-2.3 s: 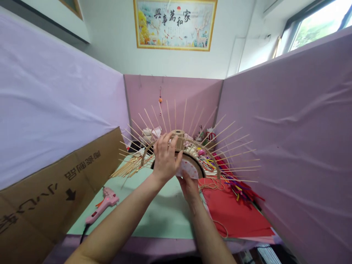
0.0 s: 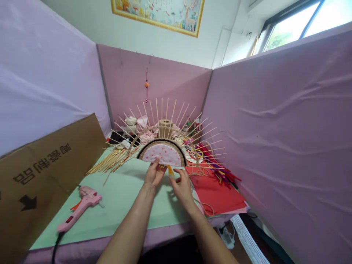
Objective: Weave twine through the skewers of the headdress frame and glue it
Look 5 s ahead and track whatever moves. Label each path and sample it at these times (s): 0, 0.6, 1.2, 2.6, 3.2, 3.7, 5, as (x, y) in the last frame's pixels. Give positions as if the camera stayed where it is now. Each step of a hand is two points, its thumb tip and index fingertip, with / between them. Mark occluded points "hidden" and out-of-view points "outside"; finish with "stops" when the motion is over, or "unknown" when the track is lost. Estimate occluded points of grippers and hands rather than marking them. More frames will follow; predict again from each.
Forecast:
fan-shaped skewer headdress frame: (163, 146) (163, 147) (163, 147) (173, 144) (177, 145) (174, 144) (170, 148)
pink hot glue gun: (84, 203) (84, 203) (84, 203) (84, 203) (86, 202) (108, 165) (151, 138)
length of jute twine: (197, 175) (191, 184) (190, 183) (200, 173) stops
left hand: (159, 156)/(158, 155) (162, 158)/(160, 157) (163, 159)/(160, 157) (166, 156)/(168, 154) (91, 205)/(82, 203) (108, 170)/(114, 174) (155, 142)/(157, 149)
right hand: (171, 177)/(174, 170) (185, 134)/(184, 133) (185, 135)/(183, 131) (177, 160)/(178, 154) (177, 157)/(177, 157) (175, 158)/(175, 154) (170, 162)/(171, 157)

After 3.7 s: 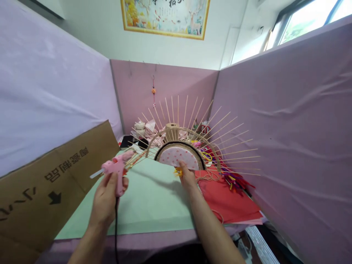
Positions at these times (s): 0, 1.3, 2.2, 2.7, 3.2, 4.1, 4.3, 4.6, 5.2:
pink hot glue gun: (117, 167) (154, 142) (155, 142) (155, 142) (158, 144) (106, 198) (108, 199) (112, 191) (112, 195)
left hand: (117, 172)/(123, 176) (159, 146)/(161, 153) (158, 146)/(160, 153) (158, 146)/(160, 153) (163, 151)/(161, 159) (107, 205)/(103, 206) (109, 204)/(103, 205) (116, 194)/(108, 191) (164, 135)/(171, 127)

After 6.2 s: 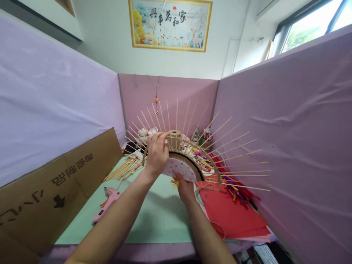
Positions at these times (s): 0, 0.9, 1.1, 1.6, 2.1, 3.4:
fan-shaped skewer headdress frame: (180, 159) (182, 161) (182, 161) (182, 158) (181, 158) (189, 153)
left hand: (165, 143)/(171, 132) (168, 151)/(174, 136) (170, 150)/(177, 138) (162, 147)/(166, 135) (161, 146)/(165, 132) (192, 159)/(204, 148)

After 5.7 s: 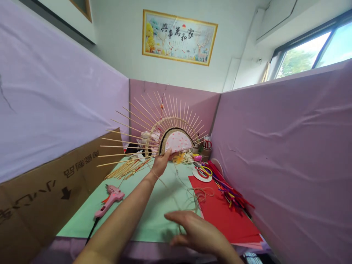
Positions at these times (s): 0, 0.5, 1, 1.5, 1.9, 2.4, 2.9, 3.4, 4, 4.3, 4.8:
fan-shaped skewer headdress frame: (175, 134) (187, 147) (190, 152) (187, 155) (186, 155) (186, 155) (188, 155) (189, 155) (188, 153) (187, 152) (185, 150)
pink hot glue gun: (112, 199) (112, 199) (112, 199) (112, 199) (112, 199) (112, 199) (113, 198) (110, 195) (138, 189) (146, 183) (141, 175)
length of jute twine: (190, 197) (169, 195) (169, 195) (159, 197) (158, 198) (158, 197) (163, 194) stops
left hand: (172, 149)/(171, 145) (180, 160)/(180, 152) (151, 175)/(154, 169) (154, 173)/(153, 173) (152, 173)/(152, 175) (152, 175)/(153, 174) (117, 201)/(109, 195) (108, 201)/(105, 201) (143, 198)/(146, 192) (152, 190)/(155, 185) (154, 178)/(153, 174)
right hand: (174, 241)/(167, 211) (194, 158)/(190, 156) (193, 162)/(193, 159) (190, 164)/(191, 161) (189, 165)/(190, 162) (189, 165)/(191, 162) (192, 164)/(193, 161) (192, 164)/(193, 161) (195, 161)/(194, 158) (196, 159)/(193, 156) (195, 158)/(192, 156)

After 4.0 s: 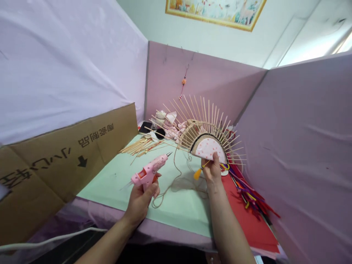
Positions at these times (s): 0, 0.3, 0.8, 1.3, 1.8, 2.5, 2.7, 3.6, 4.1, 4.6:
fan-shaped skewer headdress frame: (208, 140) (207, 139) (205, 137) (200, 138) (198, 137) (208, 133) (211, 132) stops
pink hot glue gun: (150, 171) (160, 166) (155, 158) (154, 149) (159, 156) (181, 144) (180, 144) (184, 140) stops
left hand: (155, 182)/(158, 176) (166, 176)/(168, 170) (169, 164)/(168, 159) (167, 154)/(167, 146) (169, 161)/(169, 159) (189, 153)/(189, 151) (190, 152)/(190, 151) (196, 149)/(196, 154) stops
right hand: (215, 151)/(213, 147) (217, 148)/(214, 145) (216, 147)/(213, 145) (211, 149)/(208, 147) (210, 148)/(209, 146) (223, 147)/(218, 143) (225, 145)/(220, 140) stops

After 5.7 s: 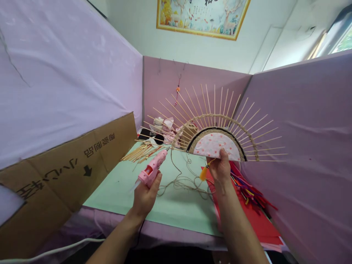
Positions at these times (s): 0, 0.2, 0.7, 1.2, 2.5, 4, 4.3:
fan-shaped skewer headdress frame: (216, 135) (213, 135) (213, 135) (214, 135) (205, 139) (214, 141) (223, 139)
pink hot glue gun: (152, 169) (150, 172) (153, 171) (160, 176) (122, 176) stops
length of jute twine: (181, 181) (181, 181) (181, 181) (181, 181) (176, 178) (169, 185) (163, 186)
left hand: (159, 175)/(159, 175) (158, 177)/(158, 178) (161, 175)/(161, 171) (162, 182)/(162, 183) (168, 157)/(167, 154) (156, 164)/(159, 159) (153, 163)/(151, 160)
right hand: (221, 148)/(221, 144) (219, 148)/(218, 144) (219, 149)/(218, 145) (219, 149)/(218, 145) (212, 151)/(211, 147) (215, 155)/(220, 150) (223, 152)/(228, 147)

